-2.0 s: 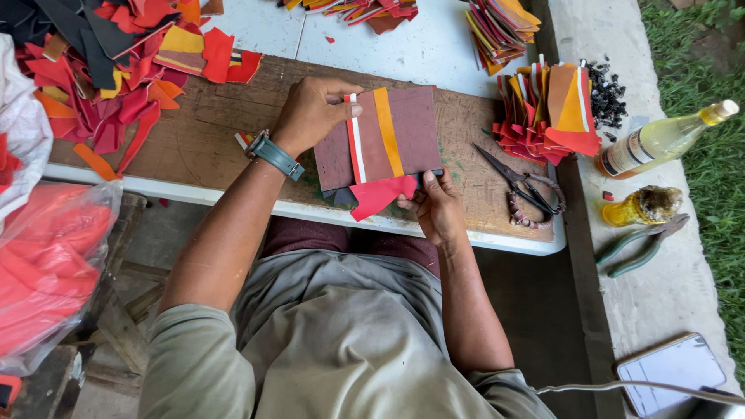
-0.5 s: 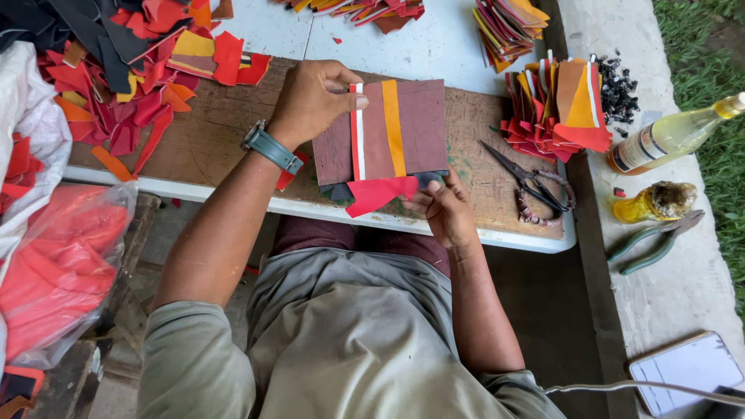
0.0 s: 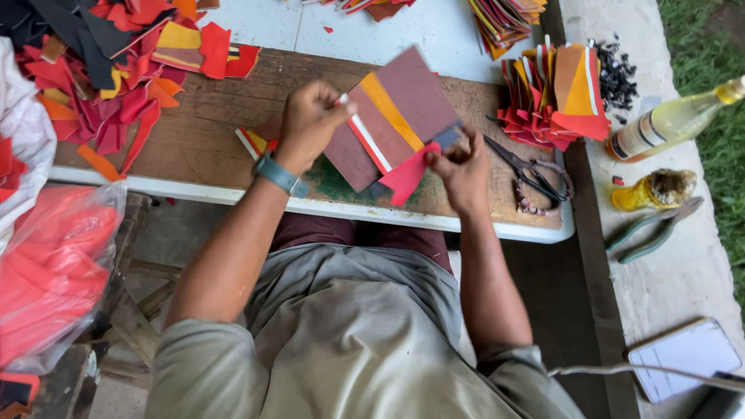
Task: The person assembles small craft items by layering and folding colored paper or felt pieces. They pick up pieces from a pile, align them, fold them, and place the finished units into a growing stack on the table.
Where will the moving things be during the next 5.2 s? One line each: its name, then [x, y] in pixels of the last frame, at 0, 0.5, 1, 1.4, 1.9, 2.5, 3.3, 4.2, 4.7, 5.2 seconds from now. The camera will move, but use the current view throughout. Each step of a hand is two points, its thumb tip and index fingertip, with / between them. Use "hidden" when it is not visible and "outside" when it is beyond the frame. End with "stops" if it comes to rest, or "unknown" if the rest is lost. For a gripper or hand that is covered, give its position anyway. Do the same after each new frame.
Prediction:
maroon board with black edge: [388, 126] [385, 169] [387, 170] [387, 170] [391, 169] [391, 151] stops
parallel-striped panel with crimson end: [389, 135] [396, 171] [404, 171] [402, 162] [407, 181] [411, 181] [408, 175] [400, 173] [399, 172] [401, 143]
left hand: [353, 106]/[340, 104] [404, 177]/[410, 159] [407, 178]/[413, 155] [407, 175]/[411, 155] [411, 188]/[415, 170] [417, 201]/[419, 173] [412, 195]/[416, 169] [408, 173]/[416, 142] [409, 168]/[411, 139] [399, 173]/[402, 163]
right hand: [427, 156]/[456, 124] [426, 167]/[426, 166] [421, 170]/[417, 169] [423, 168]/[419, 167] [426, 178]/[424, 172] [422, 205]/[429, 180] [414, 208]/[420, 188] [426, 178]/[426, 175] [423, 172]/[426, 175] [423, 179]/[423, 170]

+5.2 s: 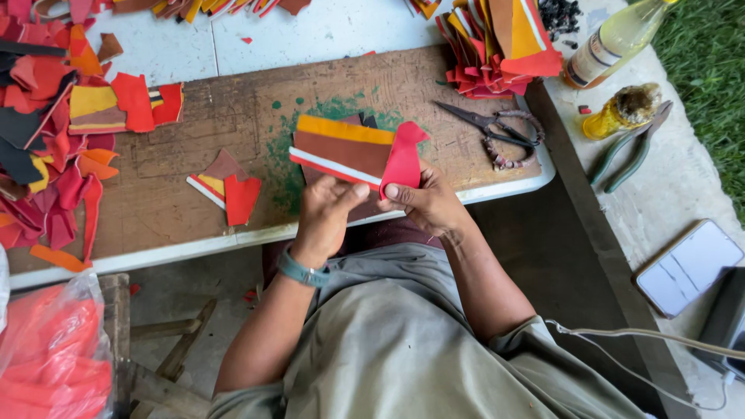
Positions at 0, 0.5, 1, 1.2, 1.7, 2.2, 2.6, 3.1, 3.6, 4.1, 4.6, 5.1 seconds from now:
parallel-striped panel with crimson end: [355, 155] [350, 155] [350, 156] [350, 158] [522, 31] [547, 21] [533, 39] stops
brown panel with yellow triangle and white stripe: [214, 180] [214, 180] [214, 180] [214, 180] [214, 180] [214, 180] [214, 180] [214, 180] [214, 180] [214, 180] [209, 187] [275, 153]
small bright red notched piece: [241, 199] [241, 199] [241, 199] [241, 199] [241, 199] [241, 199] [241, 199] [241, 199] [241, 199] [241, 199] [242, 219] [320, 154]
left hand: [362, 187]/[363, 174] [369, 193]/[364, 165] [370, 188]/[364, 170] [371, 189]/[370, 174] [367, 181]/[362, 151] [381, 200]/[375, 178] [375, 201]/[368, 185] [369, 172]/[362, 151] [380, 183]/[375, 171] [226, 204]/[216, 201] [183, 212]/[179, 207] [267, 169]/[283, 149]
right hand: [389, 185]/[387, 173] [385, 193]/[383, 174] [381, 190]/[379, 173] [384, 188]/[380, 177] [527, 85]/[526, 74] [546, 39]/[600, 12] [471, 116]/[484, 96] [436, 140]/[449, 125] [404, 152]/[420, 147] [305, 285]/[322, 278] [256, 211]/[232, 201] [321, 163]/[318, 145]

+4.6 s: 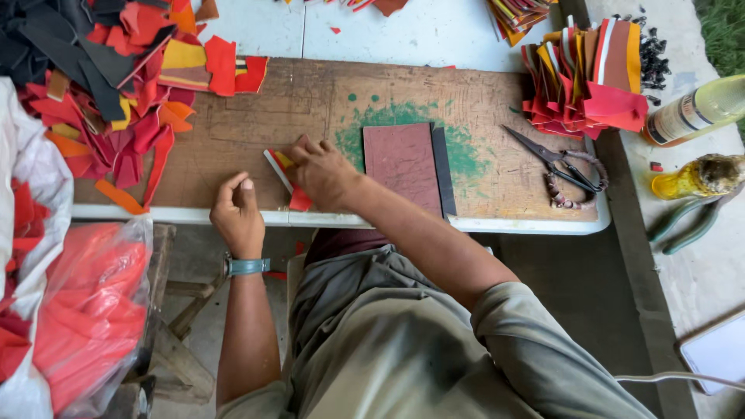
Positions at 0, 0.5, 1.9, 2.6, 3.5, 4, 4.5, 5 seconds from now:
brown panel with yellow triangle and white stripe: [281, 163] [354, 140] [366, 132] [369, 133] [359, 144] [358, 160] [359, 161] [350, 172]
small bright red notched piece: [300, 199] [393, 150] [386, 188] [379, 190] [403, 191] [401, 209] stops
left hand: [250, 182]/[247, 177] [339, 156]/[356, 140] [368, 157]/[374, 135] [369, 156]/[378, 140] [389, 172]/[387, 153] [404, 183]/[396, 171] stops
right hand: [315, 194]/[295, 180] [393, 159]/[393, 141] [401, 184]/[387, 178] [431, 173]/[384, 162] [417, 184]/[414, 176] [418, 190]/[407, 195] [418, 194]/[410, 193] [412, 192]/[411, 191]

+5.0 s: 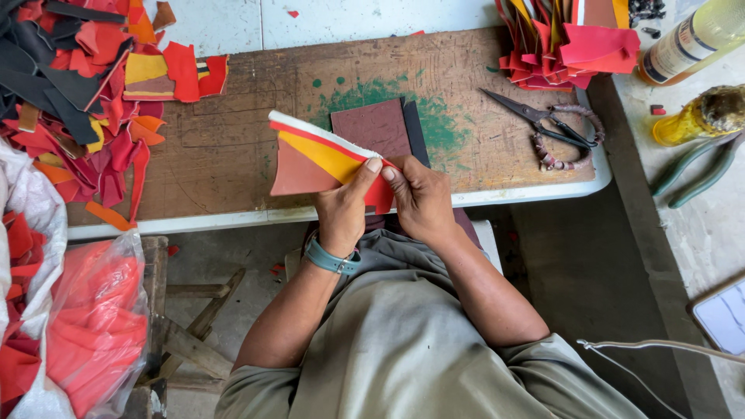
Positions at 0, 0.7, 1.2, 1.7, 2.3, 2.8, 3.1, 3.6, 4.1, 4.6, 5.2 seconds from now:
brown panel with yellow triangle and white stripe: [318, 157] [318, 153] [319, 147] [318, 151] [324, 148] [325, 155] [326, 151] [329, 153] [348, 140] [366, 128] [364, 125]
small bright red notched piece: [381, 190] [385, 169] [388, 175] [385, 171] [389, 161] [390, 164] [386, 169] [389, 166] [393, 173] [380, 180] [367, 176]
left hand: [374, 161]/[367, 153] [357, 164]/[352, 146] [364, 160]/[357, 145] [363, 160]/[352, 148] [355, 163]/[349, 142] [365, 164]/[358, 153] [351, 169]/[350, 149] [354, 176]/[353, 153] [363, 169]/[362, 159] [353, 134]/[361, 123] [347, 115]/[358, 112]
right hand: [385, 169]/[386, 168] [385, 175]/[375, 167] [390, 170]/[379, 164] [381, 166]/[376, 160] [381, 170]/[377, 157] [374, 167]/[383, 162] [375, 185]/[372, 167] [376, 186]/[374, 164] [377, 187]/[385, 170] [430, 187]/[442, 153] [414, 206]/[430, 174]

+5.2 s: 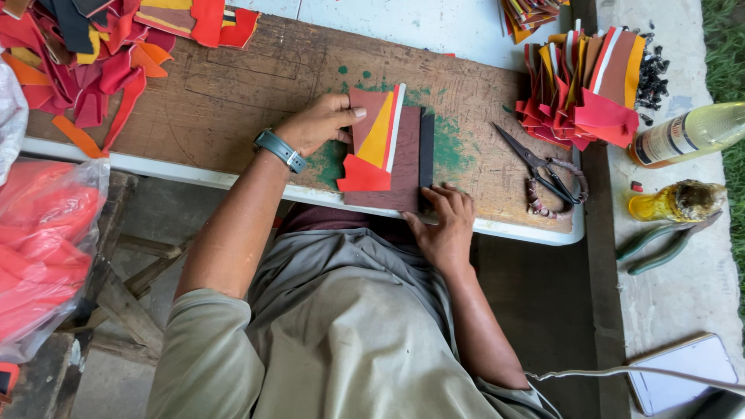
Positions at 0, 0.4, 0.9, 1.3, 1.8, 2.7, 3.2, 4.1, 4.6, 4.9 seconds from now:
brown panel with yellow triangle and white stripe: [375, 127] [376, 125] [379, 101] [406, 116] [368, 97] [374, 118] [375, 122] [371, 121] stops
small bright red notched piece: [364, 176] [360, 171] [384, 160] [424, 178] [396, 186] [384, 181] stops
left hand: [363, 112]/[371, 112] [360, 100]/[369, 106] [358, 96]/[365, 91] [398, 144]/[400, 127] [361, 125]/[368, 106] [372, 141]/[375, 126] [372, 143]/[373, 134] [369, 143]/[369, 133] stops
right hand: [405, 215]/[427, 189] [397, 215]/[418, 192] [394, 217]/[420, 187] [401, 178]/[401, 176] [388, 181]/[387, 176] [381, 178]/[377, 172] [377, 180]/[373, 175] stops

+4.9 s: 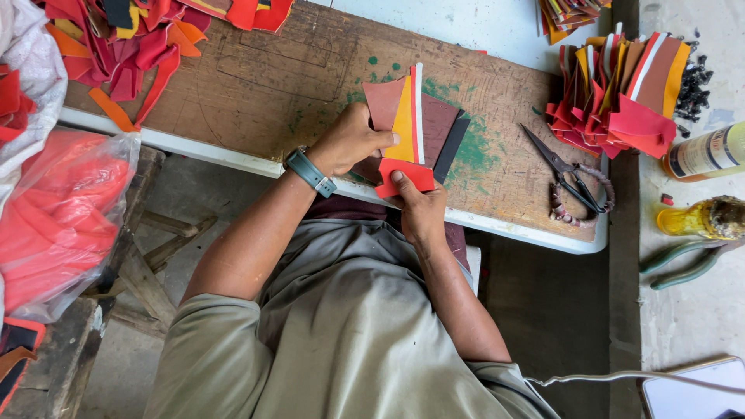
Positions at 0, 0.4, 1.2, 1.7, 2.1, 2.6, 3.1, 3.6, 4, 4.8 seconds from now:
brown panel with yellow triangle and white stripe: [398, 115] [384, 119] [380, 138] [383, 180] [401, 179] [407, 179] [403, 194] [407, 194] [410, 194] [405, 155]
small bright red notched piece: [405, 177] [435, 163] [443, 166] [445, 173] [442, 177] [440, 181] [436, 192] [436, 192] [436, 192] [452, 162]
left hand: [395, 138]/[395, 131] [396, 154]/[398, 139] [406, 168]/[401, 151] [409, 158]/[422, 146] [414, 184]/[420, 167] [418, 184]/[424, 161] [419, 184]/[419, 184] [424, 177]/[423, 177] [428, 177]/[425, 175] [386, 152]/[391, 127]
right hand: [399, 173]/[396, 169] [414, 169]/[415, 161] [416, 175]/[420, 161] [429, 203]/[430, 181] [428, 190]/[424, 180] [424, 193]/[421, 185] [432, 188]/[433, 184] [436, 187]/[435, 187] [437, 185]/[435, 187] [453, 153]/[460, 147]

